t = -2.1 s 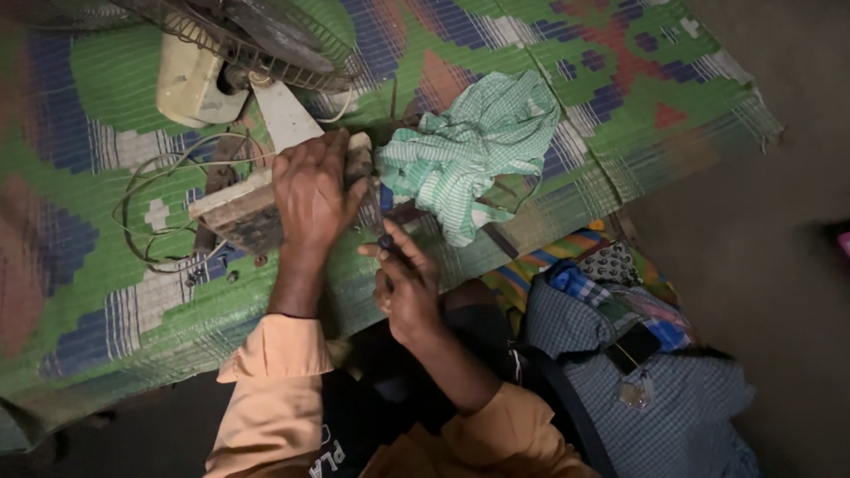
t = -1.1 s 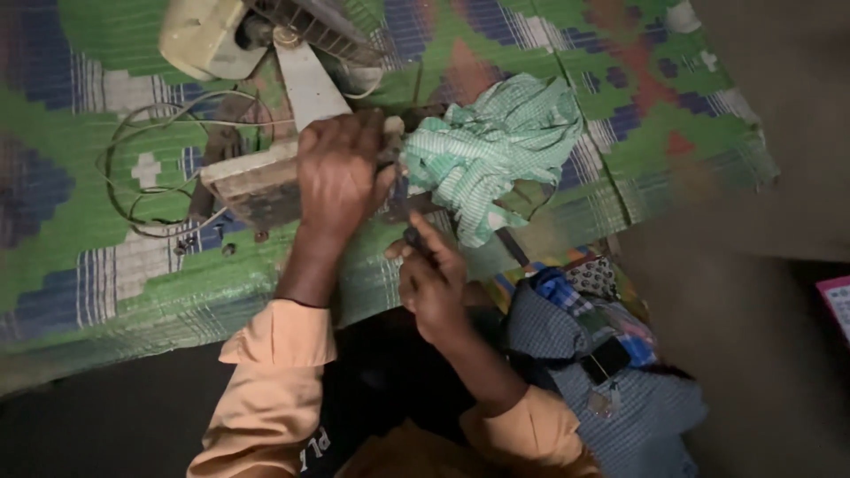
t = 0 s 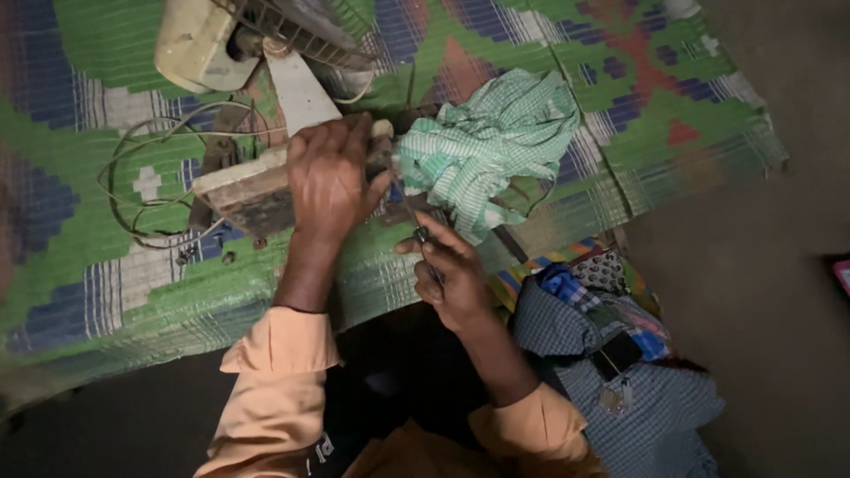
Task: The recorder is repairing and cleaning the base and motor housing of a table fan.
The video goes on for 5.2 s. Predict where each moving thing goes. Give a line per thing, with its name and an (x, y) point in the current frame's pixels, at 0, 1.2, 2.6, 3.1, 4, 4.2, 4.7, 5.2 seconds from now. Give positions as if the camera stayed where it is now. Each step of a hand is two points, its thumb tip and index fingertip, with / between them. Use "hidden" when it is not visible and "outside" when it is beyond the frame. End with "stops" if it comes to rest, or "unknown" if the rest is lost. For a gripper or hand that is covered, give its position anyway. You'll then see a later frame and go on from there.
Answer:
right hand: (428, 247)/(417, 214) (437, 244)/(417, 239) (432, 247)/(437, 228) (439, 243)/(443, 220) stops

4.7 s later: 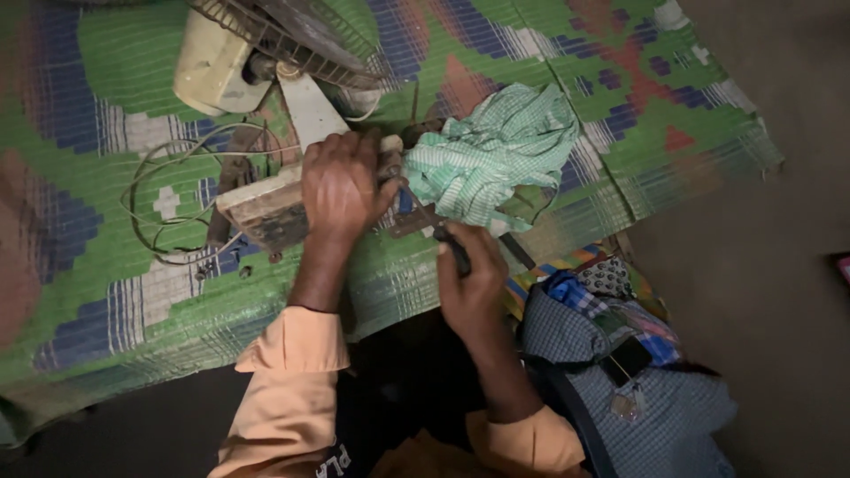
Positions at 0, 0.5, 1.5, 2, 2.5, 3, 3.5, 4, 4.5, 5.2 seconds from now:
left hand: (398, 181)/(373, 128) (397, 180)/(372, 128) (396, 183)/(371, 128) (392, 184)/(373, 129) (398, 182)/(372, 129) (399, 213)/(376, 170) (385, 175)/(401, 178) (391, 176)/(404, 176) (401, 181)/(408, 182) (405, 189)/(406, 177)
right hand: (443, 244)/(448, 225) (446, 249)/(444, 225) (442, 251)/(443, 229) (441, 251)/(442, 224) (446, 247)/(443, 221) (439, 252)/(437, 228) (431, 254)/(428, 229) stops

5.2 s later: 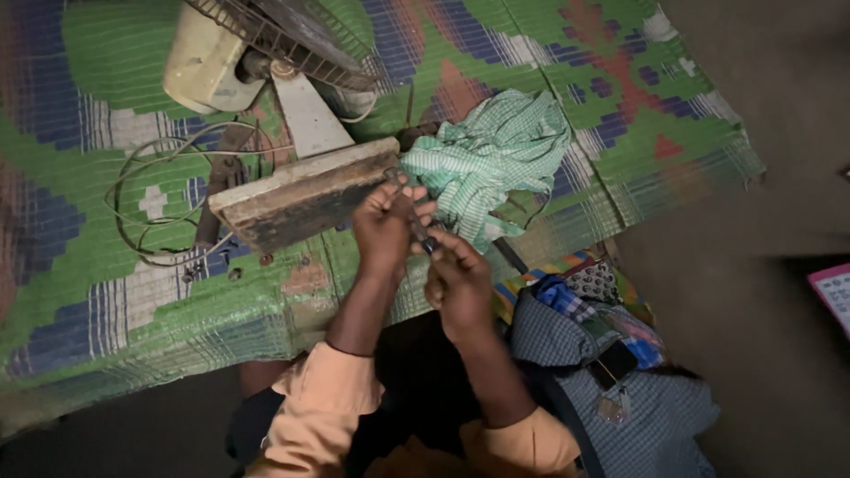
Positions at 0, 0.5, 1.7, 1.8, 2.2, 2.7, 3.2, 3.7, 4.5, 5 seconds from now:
black-handled screwdriver: (421, 234) (428, 234) (424, 232) (426, 234) (425, 234) (425, 234) (429, 232) (428, 234) (430, 234) (432, 254)
small dark screw with rubber foot: (392, 174) (396, 176) (395, 176) (397, 178) (396, 176) (397, 176) (396, 175) (395, 178) (395, 178) (389, 191)
left hand: (408, 191)/(409, 179) (409, 189)/(411, 182) (409, 192)/(411, 184) (407, 190)/(411, 187) (410, 188)/(414, 181) (409, 187)/(414, 179) (408, 185)/(413, 178) (406, 186)/(412, 177) (394, 178)/(407, 183) (390, 194)/(398, 183)
right hand: (441, 255)/(429, 237) (452, 250)/(435, 228) (439, 256)/(430, 229) (447, 255)/(432, 231) (440, 259)/(428, 232) (444, 255)/(432, 228) (450, 255)/(438, 226) (450, 254)/(433, 231) (440, 262)/(432, 231) (442, 278)/(439, 251)

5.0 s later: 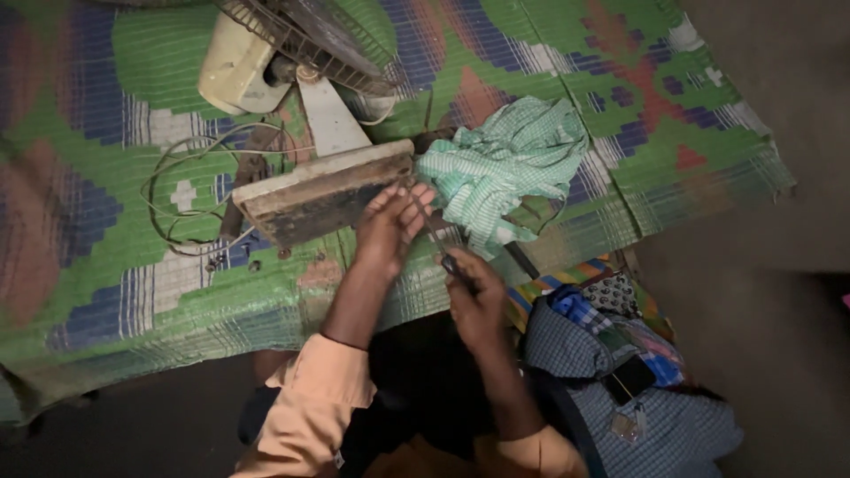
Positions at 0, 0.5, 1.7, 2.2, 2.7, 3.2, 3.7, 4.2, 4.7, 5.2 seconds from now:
black-handled screwdriver: (442, 252) (471, 216) (446, 190) (388, 206) (421, 205) (420, 185) (391, 187) (304, 216) (295, 231) (345, 215)
small dark screw with rubber foot: (402, 190) (359, 239) hidden hidden hidden hidden hidden hidden hidden hidden
left hand: (404, 192)/(412, 183) (358, 246)/(361, 234) (249, 259)/(239, 255) (330, 209)/(294, 161) (332, 196)/(295, 163) (333, 197)/(295, 165) (331, 200)/(295, 159) (303, 219)/(254, 201) (300, 221)/(261, 206) (309, 225)/(265, 211)
right hand: (451, 277)/(449, 249) (458, 234)/(458, 230) (437, 201)/(437, 198) (404, 236)/(401, 208) (422, 221)/(419, 194) (422, 206)/(412, 174) (416, 211)/(401, 186) (329, 230)/(315, 211) (308, 240)/(294, 217) (361, 243)/(353, 217)

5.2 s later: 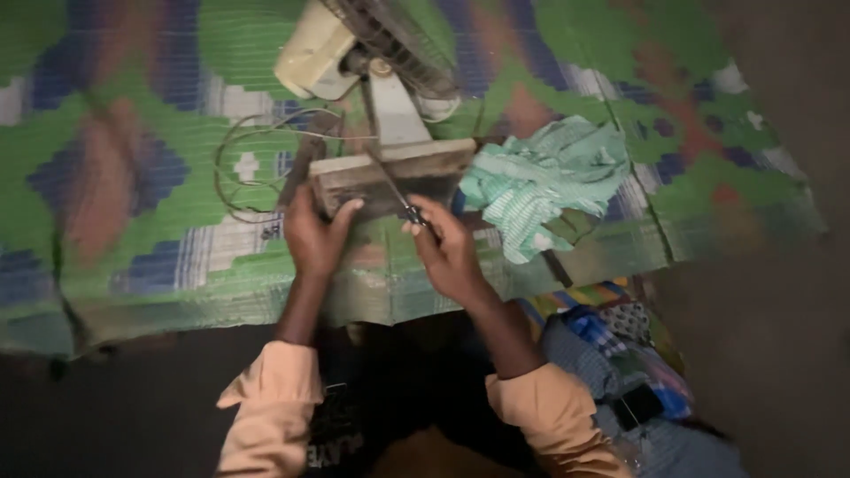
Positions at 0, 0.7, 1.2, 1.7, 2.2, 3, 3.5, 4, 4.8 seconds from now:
black-handled screwdriver: (402, 202) (354, 228) (353, 241) (358, 239) stops
green and white checked cloth: (547, 181) (547, 174) (549, 176) (535, 169) (535, 169) (522, 176) (541, 174) (548, 174) (558, 168)
left hand: (365, 208)/(326, 190) (346, 232)/(338, 239) (366, 241)/(344, 245) stops
right hand: (414, 230)/(408, 205) (531, 238)/(541, 229) (628, 219)/(629, 220) (398, 136)/(393, 121) (392, 175)/(374, 164) (318, 183)/(305, 174) (420, 164)/(404, 145) (473, 154)/(459, 141) (481, 156)/(472, 137)

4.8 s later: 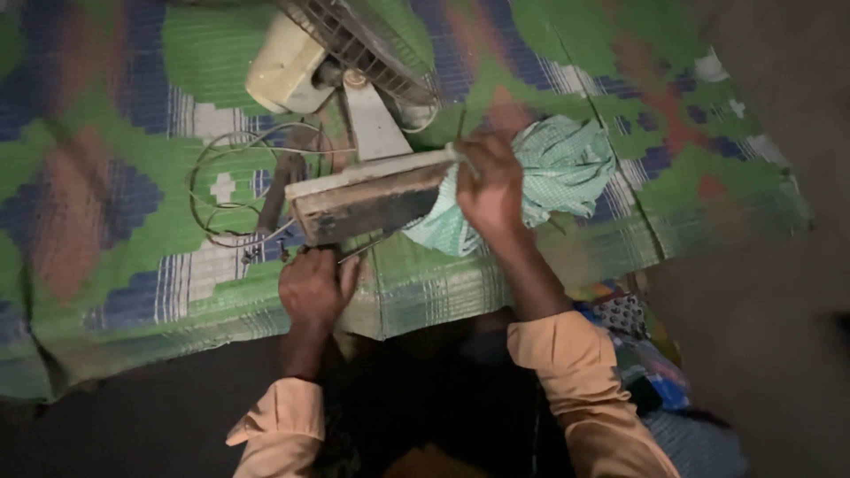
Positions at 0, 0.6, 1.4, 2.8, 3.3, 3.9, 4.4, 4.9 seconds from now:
black-handled screwdriver: (348, 256) (347, 258) hidden (349, 255) (348, 255) (465, 234) (465, 193) (447, 203)
green and white checked cloth: (542, 175) (534, 178) (506, 188) (533, 151) (561, 168) stops
left hand: (355, 259)/(333, 266) (356, 258)/(333, 265) (354, 262)/(335, 263) (353, 261)/(334, 265) (350, 259)/(335, 259) (440, 273)/(442, 227) (386, 207)/(374, 159) (385, 211)/(366, 163)
right hand: (464, 166)/(455, 147) (431, 191)/(423, 175) (335, 220)/(321, 199) (546, 165)/(554, 137) (503, 202)/(526, 182) (447, 236)/(437, 229) (472, 169)/(466, 172) (433, 211)/(437, 190)

